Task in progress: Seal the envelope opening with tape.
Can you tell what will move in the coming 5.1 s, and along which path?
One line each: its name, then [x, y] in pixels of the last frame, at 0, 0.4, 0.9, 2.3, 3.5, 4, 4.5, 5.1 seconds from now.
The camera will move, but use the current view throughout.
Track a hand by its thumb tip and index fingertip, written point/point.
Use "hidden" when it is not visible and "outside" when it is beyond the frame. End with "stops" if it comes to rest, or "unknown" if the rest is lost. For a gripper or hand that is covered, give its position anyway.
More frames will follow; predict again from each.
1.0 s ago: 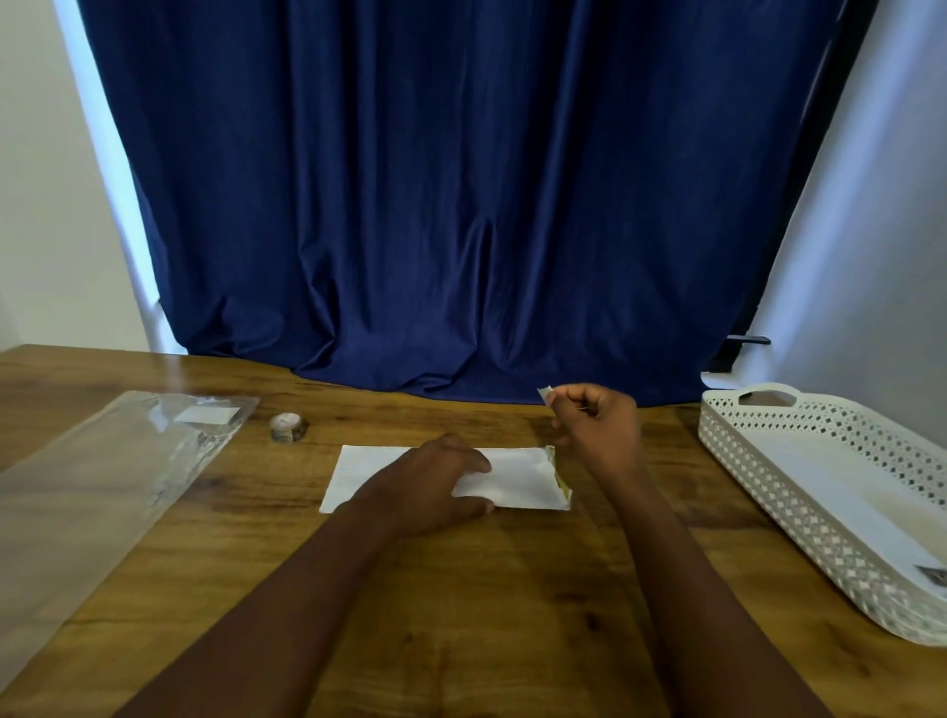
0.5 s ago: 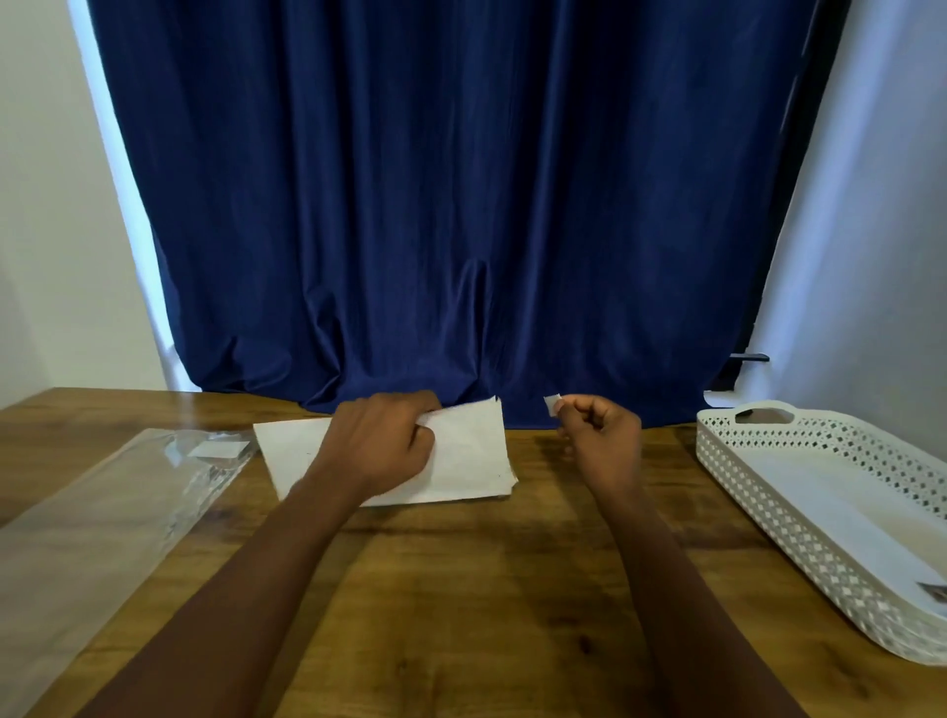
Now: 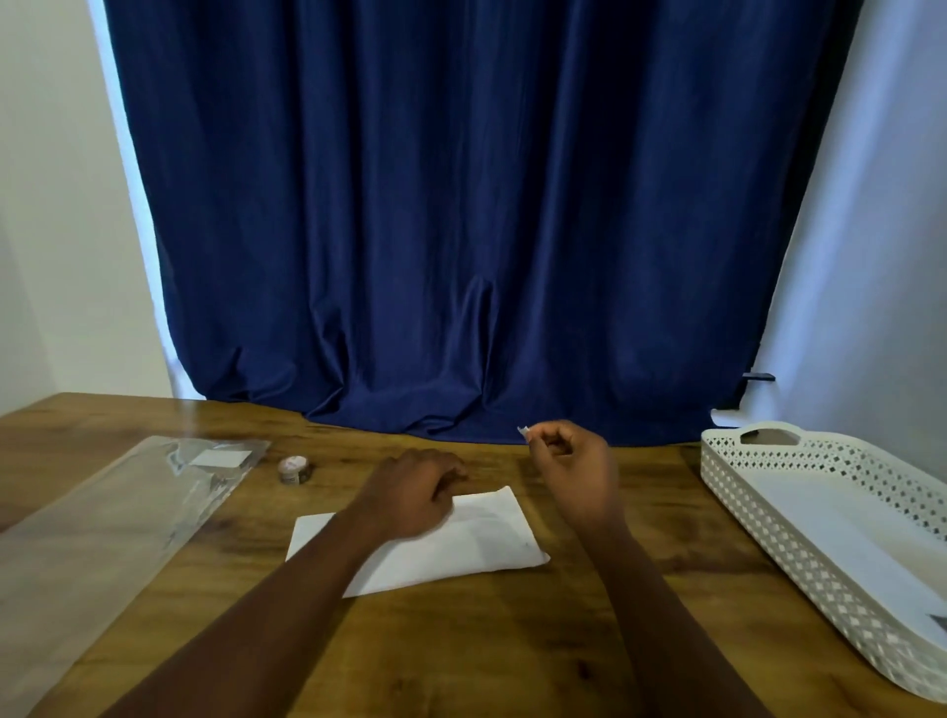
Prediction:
white envelope: [420, 540] [409, 545] [408, 547] [408, 551] [408, 551] [412, 549] [414, 524] [412, 503]
small piece of patterned tape: [525, 432] [481, 497] [478, 508] [487, 512] [482, 511] [488, 515] [496, 484] [484, 446]
left hand: [448, 488]/[465, 471] [459, 511]/[469, 483] [455, 512]/[476, 486] [464, 516]/[484, 510] [458, 530]/[493, 518] [459, 581]/[456, 486] [473, 552]/[465, 449] [447, 466]/[424, 416]
right hand: [531, 432]/[527, 436] [483, 498]/[476, 495] [487, 509]/[475, 508] [490, 503]/[496, 486] [482, 495]/[501, 485] [532, 455]/[525, 465] [498, 461]/[510, 461] [506, 467]/[503, 471]

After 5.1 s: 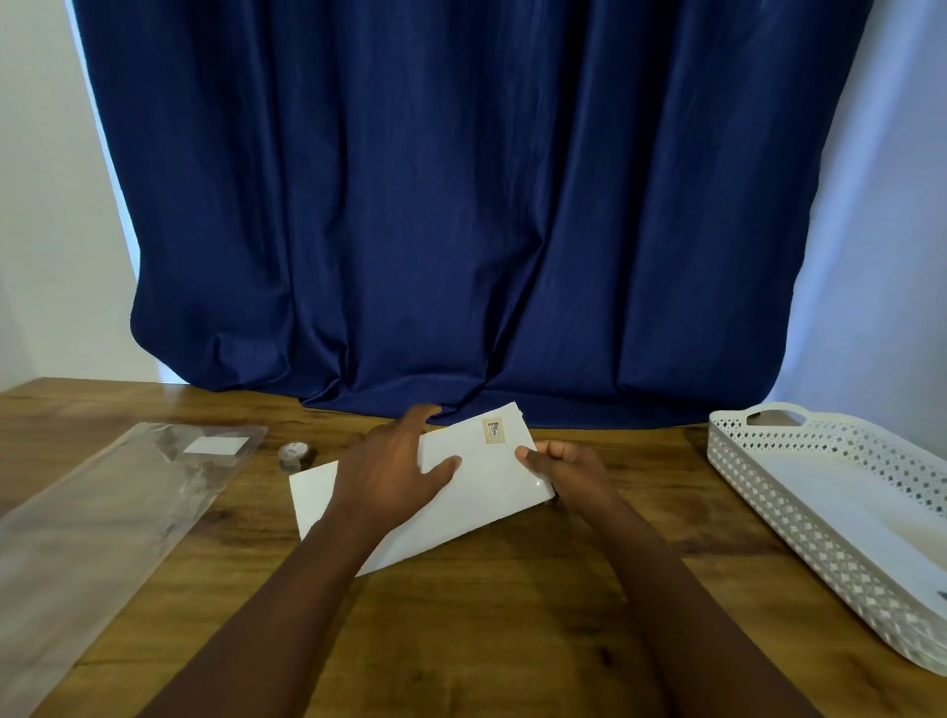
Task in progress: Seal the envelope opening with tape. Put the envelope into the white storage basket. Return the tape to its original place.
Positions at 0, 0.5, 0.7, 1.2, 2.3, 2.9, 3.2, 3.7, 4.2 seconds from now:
white envelope: [423, 489] [467, 428] [483, 451] [498, 528] [919, 515] [917, 542] [917, 542] hidden hidden
small piece of patterned tape: [493, 429] [424, 338] [438, 361] [528, 407] hidden outside outside hidden hidden
small tape roll: [294, 456] [294, 456] [294, 456] [294, 456] [294, 456] [294, 456] [294, 456] [294, 456] [248, 448]
left hand: [458, 450]/[433, 399] [428, 409]/[423, 408] [453, 436]/[444, 428] [488, 474]/[494, 460] [547, 555]/[540, 511] [544, 557]/[539, 511] [535, 546]/[538, 511] [328, 436]/[292, 409] [269, 452]/[261, 431]
right hand: [518, 451]/[514, 455] [512, 434]/[498, 442] [517, 457]/[511, 451] [522, 456]/[538, 379] [928, 493]/outside [849, 437]/[871, 424] [565, 462]/[570, 430] [491, 495]/[503, 464] [486, 494]/[498, 464]

